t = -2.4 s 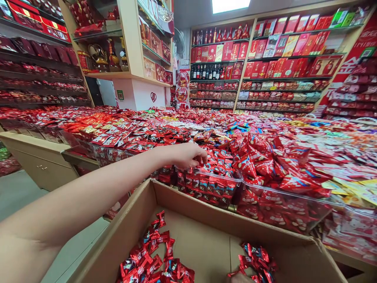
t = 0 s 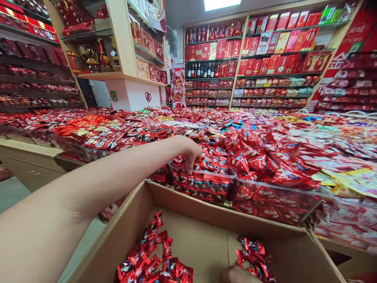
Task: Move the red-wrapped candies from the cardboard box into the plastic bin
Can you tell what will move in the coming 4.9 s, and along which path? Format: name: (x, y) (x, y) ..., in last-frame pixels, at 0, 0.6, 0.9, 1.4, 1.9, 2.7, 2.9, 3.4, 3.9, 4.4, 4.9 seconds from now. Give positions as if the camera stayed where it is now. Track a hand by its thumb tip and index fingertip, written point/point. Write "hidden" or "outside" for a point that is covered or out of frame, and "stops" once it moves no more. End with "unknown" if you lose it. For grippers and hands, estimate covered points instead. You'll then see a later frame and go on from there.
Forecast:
left hand: (189, 172)/(192, 167) (194, 170)/(196, 164) (198, 161)/(199, 161) (193, 167)/(198, 164) (193, 172)/(196, 167) (199, 170)/(201, 170) (197, 169)/(199, 169) (199, 169)/(199, 167) (197, 165)/(195, 165) (201, 170)/(205, 170) (194, 233)/(194, 231)

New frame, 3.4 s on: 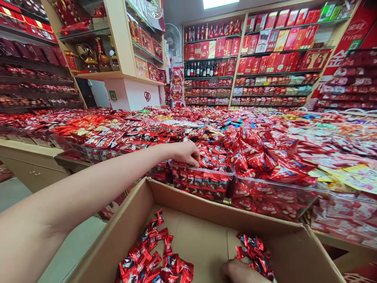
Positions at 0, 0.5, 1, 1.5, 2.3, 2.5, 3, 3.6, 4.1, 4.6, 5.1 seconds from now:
red-wrapped candy: hidden hidden hidden hidden hidden (205, 163) (205, 161) (203, 161) (202, 160) (196, 158) (195, 160)
left hand: (198, 167)/(198, 166) (196, 163)/(194, 164) (200, 168)/(203, 168) (193, 228)/(194, 227) (178, 205)/(179, 206) (178, 205)/(180, 206) (178, 204)/(181, 206) (184, 167)/(190, 162) (191, 163)/(186, 168) stops
right hand: outside outside outside (219, 252)/(215, 259) (216, 169)/(215, 173) (209, 169)/(202, 164) (205, 168)/(199, 158) (209, 166)/(208, 167) (208, 162)/(208, 165) (198, 164)/(200, 160) (200, 169)/(200, 168)

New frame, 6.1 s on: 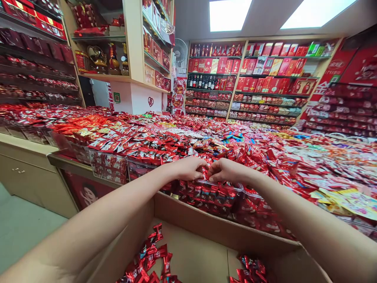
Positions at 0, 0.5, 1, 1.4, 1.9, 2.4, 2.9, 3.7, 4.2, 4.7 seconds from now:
red-wrapped candy: (206, 172) (213, 171) (212, 171) (213, 171) (214, 172) (216, 169) (217, 170) (218, 164) (218, 167) (216, 174)
left hand: (202, 177)/(209, 173) (208, 178)/(214, 174) (208, 179)/(212, 181) (208, 180)/(210, 183) (210, 179)/(212, 183) (211, 179)/(211, 181) (215, 178)/(214, 179) (219, 167)/(216, 166) (222, 177)/(216, 170) (215, 183)/(208, 185)
right hand: (211, 181)/(208, 181) (221, 174)/(219, 173) (215, 177)/(216, 174) (218, 177)/(220, 177) (219, 182)/(221, 182) (222, 173)/(221, 175) (225, 175)/(218, 178) (218, 175)/(216, 167) (221, 182)/(217, 172) (222, 183)/(217, 179)

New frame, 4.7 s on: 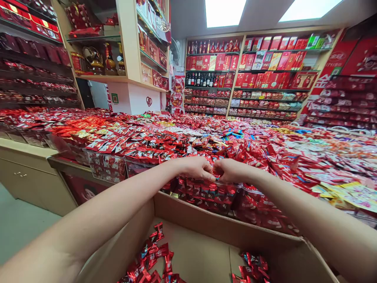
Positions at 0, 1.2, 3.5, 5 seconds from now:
red-wrapped candy: hidden hidden (177, 268) (220, 174)
left hand: (214, 181)/(207, 183) (208, 178)/(205, 179) (212, 176)/(219, 173) (217, 173)/(211, 179)
right hand: (221, 181)/(216, 177) (218, 180)/(220, 181) outside (226, 180)/(222, 179)

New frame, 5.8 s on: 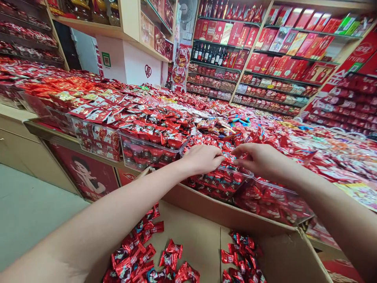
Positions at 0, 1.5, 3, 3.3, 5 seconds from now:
red-wrapped candy: hidden (213, 253) (214, 270) hidden hidden
red-wrapped candy: hidden hidden (188, 276) (193, 265) hidden
left hand: (226, 159)/(218, 163) (224, 160)/(221, 165) (222, 161)/(225, 163) (221, 160)/(225, 162) (229, 165)/(229, 160)
right hand: (237, 160)/(233, 157) (209, 252)/(212, 254) outside/(187, 268) (198, 267)/(196, 264) unknown

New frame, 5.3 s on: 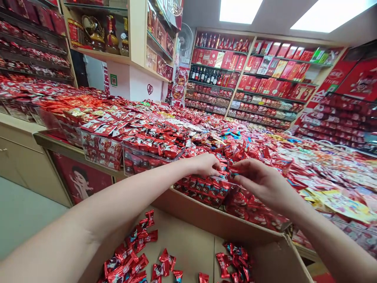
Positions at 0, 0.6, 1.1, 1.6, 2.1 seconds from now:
red-wrapped candy: (232, 171) (224, 171) stops
right hand: (236, 180)/(232, 171) (232, 175)/(228, 177) (232, 174)/(227, 176) (231, 177)/(228, 178) (232, 178)/(228, 181)

